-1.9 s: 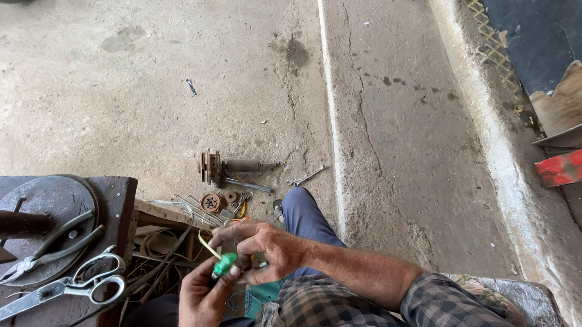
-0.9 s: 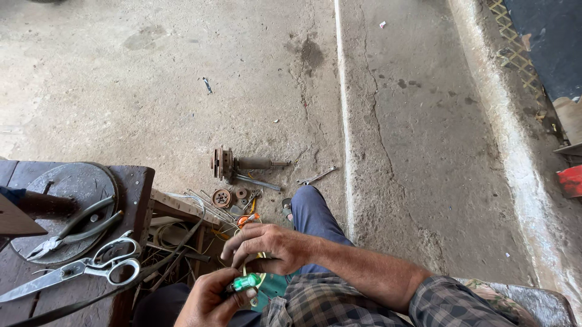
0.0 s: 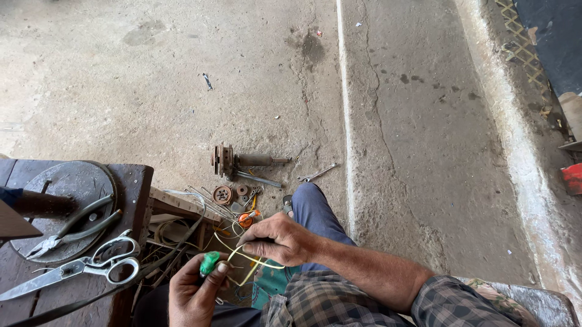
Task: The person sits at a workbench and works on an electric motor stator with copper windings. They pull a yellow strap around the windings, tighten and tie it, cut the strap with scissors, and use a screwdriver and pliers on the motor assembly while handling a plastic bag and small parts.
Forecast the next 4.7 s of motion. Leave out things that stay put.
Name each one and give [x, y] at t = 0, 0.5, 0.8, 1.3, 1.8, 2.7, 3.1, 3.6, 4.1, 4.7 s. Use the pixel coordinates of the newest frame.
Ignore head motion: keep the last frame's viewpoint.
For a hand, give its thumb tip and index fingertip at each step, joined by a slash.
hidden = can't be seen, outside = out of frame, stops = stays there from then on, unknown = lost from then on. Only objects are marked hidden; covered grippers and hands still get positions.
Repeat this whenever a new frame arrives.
green-handled screwdriver with bent shaft: [209, 263] [213, 268] [188, 248] [177, 244] [192, 253] [186, 263] [190, 265] [191, 270] [150, 272] [135, 276]
yellow strap: [244, 258] [247, 259] [229, 236] [219, 238] [219, 254] [219, 249] [221, 249] [221, 253] [186, 241] [149, 306]
left hand: [225, 265]/[226, 255] [231, 268]/[232, 262] [210, 249]/[215, 242] [197, 245]/[200, 239] [212, 246]/[208, 240] [207, 252]/[209, 244] [207, 253]/[208, 249] [209, 259]/[208, 253] [177, 269]/[138, 248] [152, 304]/[145, 296]
right hand: [245, 251]/[240, 246] [249, 248]/[241, 242] [250, 231]/[242, 227] [239, 230]/[231, 226] [232, 243]/[218, 234] [226, 255]/[223, 247] [227, 260]/[224, 251] [227, 264]/[224, 256] [196, 243]/[192, 241] [159, 269]/[133, 255]

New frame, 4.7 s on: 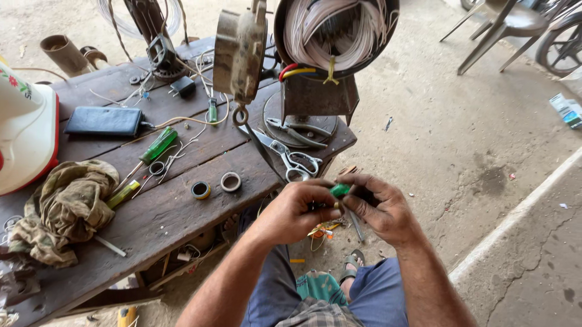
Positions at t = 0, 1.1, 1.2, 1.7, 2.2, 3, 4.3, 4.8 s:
green-handled screwdriver with bent shaft: [338, 192] [424, 118] [410, 121] [390, 124] [375, 125] hidden [377, 120] [372, 129]
yellow strap: [333, 216] [297, 196] [298, 195] [315, 206] [336, 194] [359, 203] [324, 194] [341, 193]
left hand: [338, 217]/[336, 208] [305, 178]/[311, 175] [304, 178]/[311, 175] [329, 185]/[333, 182] [343, 153]/[352, 143] [349, 114]/[354, 81] [341, 144]/[345, 136] [351, 143]/[356, 133]
right hand: [348, 203]/[342, 179] [434, 128]/[442, 114] [422, 130]/[425, 119] [406, 132]/[401, 125] [381, 132]/[377, 124] [310, 122]/[324, 89] [375, 126]/[384, 119] [365, 127]/[380, 125]

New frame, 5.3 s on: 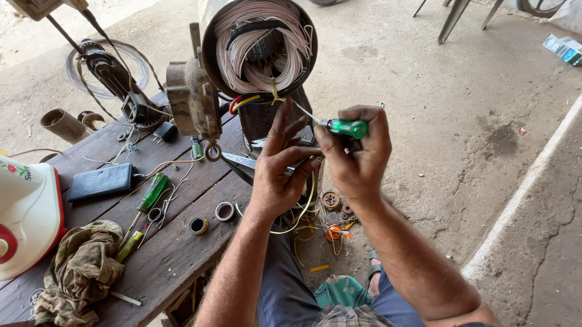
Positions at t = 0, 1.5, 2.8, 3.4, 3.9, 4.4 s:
green-handled screwdriver with bent shaft: [331, 125] [329, 124] [374, 92] [403, 87] [359, 89] [314, 94]
yellow strap: [309, 200] [282, 222] hidden [275, 229] [275, 224] [304, 176]
left hand: [318, 162]/[320, 149] [318, 167]/[317, 157] [317, 170]/[313, 167] [316, 170]/[314, 165] [315, 163]/[313, 158] [308, 150]/[310, 144]
right hand: [320, 125]/[333, 118] [318, 112]/[321, 107] [366, 98]/[360, 89] [384, 90]/[385, 80] [328, 90]/[335, 75] [340, 118]/[348, 84]

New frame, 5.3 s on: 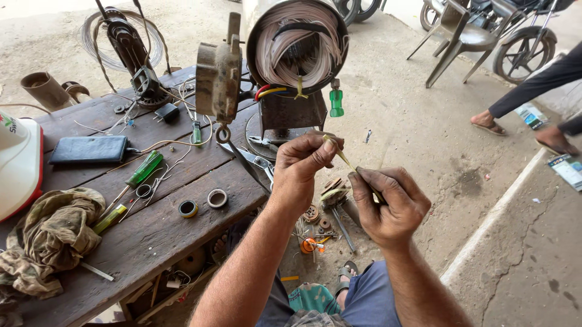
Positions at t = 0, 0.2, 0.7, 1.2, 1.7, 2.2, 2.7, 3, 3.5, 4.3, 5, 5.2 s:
green-handled screwdriver with bent shaft: [336, 95] [336, 95] [336, 95] [336, 95] [336, 95] [336, 95] [336, 95] [336, 95] [336, 95] [334, 113] [403, 156] [440, 174]
yellow strap: [344, 159] [358, 137] [334, 142] [329, 136] [322, 127] [325, 133] [323, 134] [320, 143] [314, 86] [319, 110] [320, 116] [319, 125]
left hand: [330, 144]/[337, 143] [324, 130]/[331, 129] [327, 132]/[335, 142] [320, 138]/[327, 145] [316, 142]/[323, 149] [315, 145]/[321, 154] [316, 146]/[321, 151] [300, 118]/[293, 103] [314, 107]/[304, 50] [312, 106]/[310, 53] [327, 99]/[311, 57] [323, 114]/[315, 69]
right hand: [356, 173]/[364, 170] [364, 152]/[372, 151] [321, 72]/[327, 79] [317, 74]/[324, 81] [316, 71]/[319, 74] [319, 67]/[321, 75] [327, 52]/[322, 61] [312, 69]/[315, 60] [314, 93]/[316, 66] [327, 103]/[332, 93] [395, 153]/[406, 156] [440, 164]/[443, 171]

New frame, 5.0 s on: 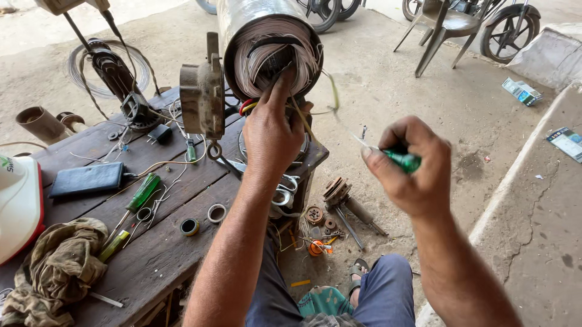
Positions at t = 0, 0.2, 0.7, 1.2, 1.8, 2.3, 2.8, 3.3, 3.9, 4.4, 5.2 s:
green-handled screwdriver with bent shaft: [387, 154] [425, 166] [405, 299] [211, 195] [224, 191] stops
yellow strap: [306, 123] [305, 132] [287, 150] [300, 133] [334, 119] [314, 125] [322, 121] [299, 100] [303, 111] [306, 107] [301, 87]
left hand: [310, 105]/[289, 67] [308, 120]/[293, 78] [297, 123]/[299, 106] [286, 120]/[296, 89] [292, 150]/[303, 118] [304, 143]/[320, 128] [282, 100]/[264, 78] [272, 141]/[271, 142] [294, 193]/[289, 193] [333, 167]/[329, 169] [320, 115]/[312, 105]
right hand: [380, 152]/[391, 153] [425, 157]/[430, 164] [386, 284]/[389, 279] [225, 222]/[223, 213] [324, 129]/[327, 120] [334, 138]/[321, 125] [349, 147]/[340, 146] [363, 138]/[353, 137] [370, 147]/[354, 145] [377, 102]/[364, 108] [312, 92]/[304, 75]

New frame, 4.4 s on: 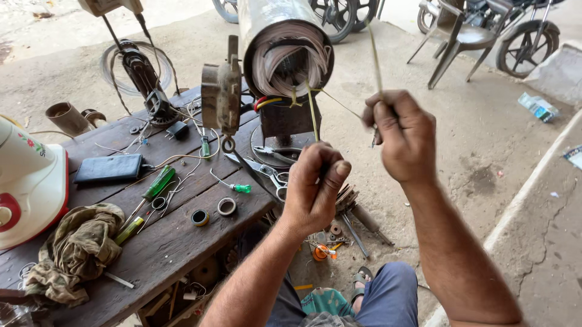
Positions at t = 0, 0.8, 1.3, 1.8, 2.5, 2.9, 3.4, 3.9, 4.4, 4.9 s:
yellow strap: [315, 104] [312, 88] [314, 91] [315, 89] [318, 93] [305, 101] [295, 85] [311, 86] [311, 92] [310, 92]
left hand: [337, 159]/[333, 162] [329, 115]/[321, 105] [327, 116]/[324, 110] [304, 120]/[307, 118] [289, 85]/[284, 84] [285, 67]/[283, 69] [290, 90]/[287, 73] [293, 74]/[292, 78] [299, 83]/[296, 75] [295, 85]/[294, 83]
right hand: [381, 102]/[370, 108] [321, 91]/[314, 75] [313, 76]/[313, 72] [361, 117]/[352, 92] [337, 119]/[336, 120] [321, 114]/[319, 108] [321, 86]/[329, 78] [323, 94]/[326, 81] [320, 100]/[319, 93] [313, 97]/[318, 86]

